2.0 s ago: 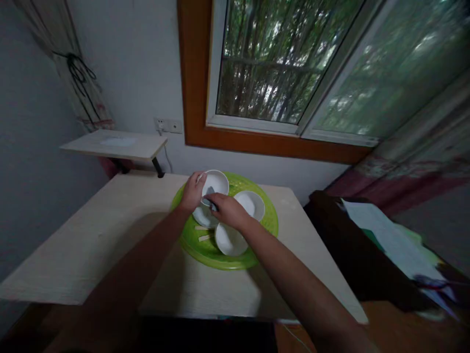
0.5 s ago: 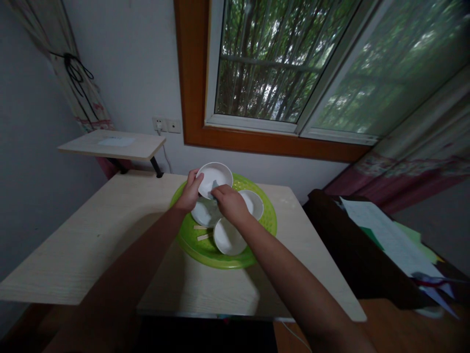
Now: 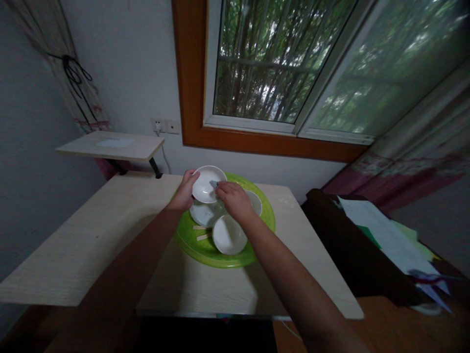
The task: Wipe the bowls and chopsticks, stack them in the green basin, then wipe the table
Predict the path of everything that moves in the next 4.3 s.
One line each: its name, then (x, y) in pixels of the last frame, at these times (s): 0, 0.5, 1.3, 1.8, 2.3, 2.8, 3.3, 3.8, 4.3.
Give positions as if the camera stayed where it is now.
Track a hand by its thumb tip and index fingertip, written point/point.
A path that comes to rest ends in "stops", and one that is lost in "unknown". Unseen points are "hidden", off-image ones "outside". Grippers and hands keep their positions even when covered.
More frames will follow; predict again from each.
small gray-blue wiping cloth: (215, 186) (205, 196) (214, 186) (206, 200) (209, 193) (214, 186) (211, 193) (207, 201) (209, 194)
right hand: (218, 197)/(214, 194) (209, 206)/(201, 197) (213, 199)/(211, 191) (207, 210)/(200, 197) (211, 206)/(207, 197) (216, 201)/(212, 190) (213, 207)/(207, 196) (210, 210)/(200, 196) (212, 202)/(210, 197)

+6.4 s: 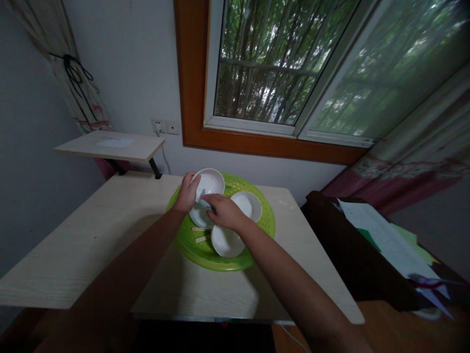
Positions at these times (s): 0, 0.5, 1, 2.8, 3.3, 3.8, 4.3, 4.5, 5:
white bowl with red and black cartoon print: (208, 187) (209, 187) (211, 188) hidden (214, 195) stops
small gray-blue wiping cloth: (204, 199) (205, 199) (212, 193) (209, 197) (206, 202) (209, 196) (210, 198) (207, 200) (205, 199)
right hand: (210, 211)/(200, 199) (210, 206)/(201, 199) (215, 201)/(212, 198) (210, 201)/(206, 189) (209, 205)/(209, 209) (213, 201)/(208, 189) (213, 202)/(216, 204) (210, 203)/(213, 207) (209, 202)/(205, 189)

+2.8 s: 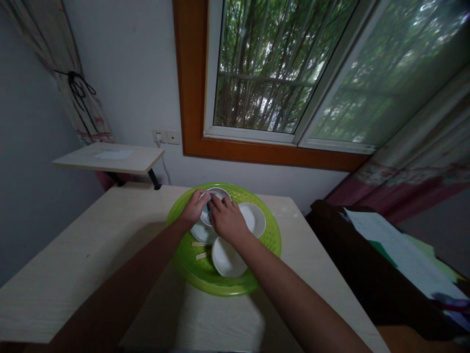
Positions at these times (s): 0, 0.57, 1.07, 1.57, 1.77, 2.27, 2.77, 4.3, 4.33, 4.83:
right hand: (212, 214)/(207, 201) (210, 219)/(210, 223) (214, 214)/(209, 201) (215, 215)/(218, 217) (212, 217)/(215, 220) (210, 216)/(206, 201) (211, 216)/(216, 218) (205, 221)/(213, 218) (203, 223)/(212, 219) (203, 228)/(203, 216)

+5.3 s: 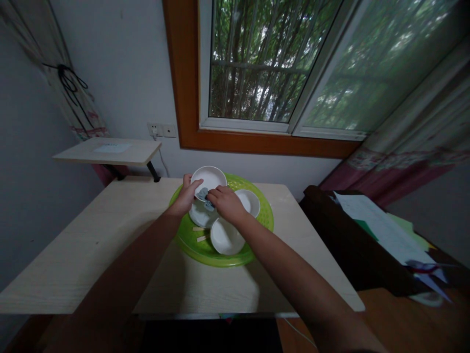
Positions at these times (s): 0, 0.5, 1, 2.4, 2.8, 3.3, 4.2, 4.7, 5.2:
white bowl with red and black cartoon print: (209, 183) (206, 184) (213, 190) (209, 189) (209, 188) (211, 190) stops
left hand: (202, 179)/(195, 177) (197, 174)/(195, 173) (205, 179)/(206, 175) (201, 177)/(202, 175) (203, 178)/(202, 175) (204, 179)/(205, 178) stops
right hand: (210, 202)/(209, 200) (212, 198)/(211, 198) (206, 210)/(197, 190) (210, 203)/(210, 202) (208, 205)/(210, 205) (217, 198)/(217, 197) (214, 196)/(213, 192) (207, 207)/(206, 204) (207, 200)/(204, 184)

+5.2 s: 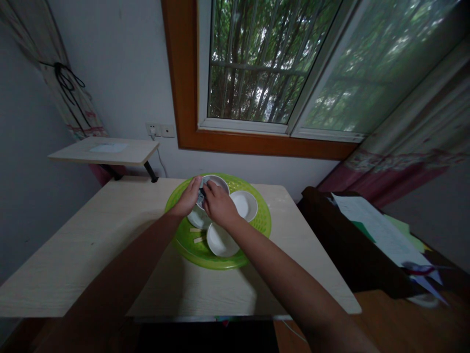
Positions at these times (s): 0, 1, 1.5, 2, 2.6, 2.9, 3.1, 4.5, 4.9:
white bowl with red and black cartoon print: (213, 192) (209, 189) (206, 187) (204, 184) (211, 189) (214, 192) (215, 192) (215, 186) (217, 184)
small gray-blue wiping cloth: (202, 193) (201, 197) (209, 189) (216, 187) (223, 185) (227, 184) (225, 180) (225, 175) (225, 176)
left hand: (199, 177)/(206, 180) (196, 176)/(202, 175) (194, 174)/(198, 173) (187, 173)/(192, 172) (197, 192)/(203, 173) (199, 195)/(212, 178) (200, 196)/(214, 179) (199, 193)/(206, 178) (204, 189)/(208, 180)
right hand: (205, 201)/(202, 185) (202, 202)/(199, 203) (214, 194)/(212, 190) unknown

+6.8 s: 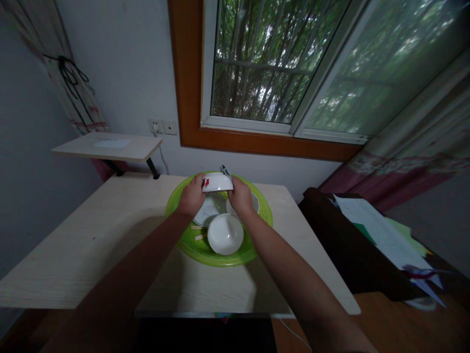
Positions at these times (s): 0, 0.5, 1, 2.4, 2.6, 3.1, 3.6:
white bowl with red and black cartoon print: (217, 183) (218, 182) (218, 180) (208, 180) stops
left hand: (199, 190)/(207, 177) (206, 185)/(208, 176) (209, 190)/(211, 177) (196, 188)/(202, 176) stops
right hand: (230, 188)/(225, 178) (230, 185)/(225, 182) (230, 185)/(225, 179) (225, 180)/(226, 175) stops

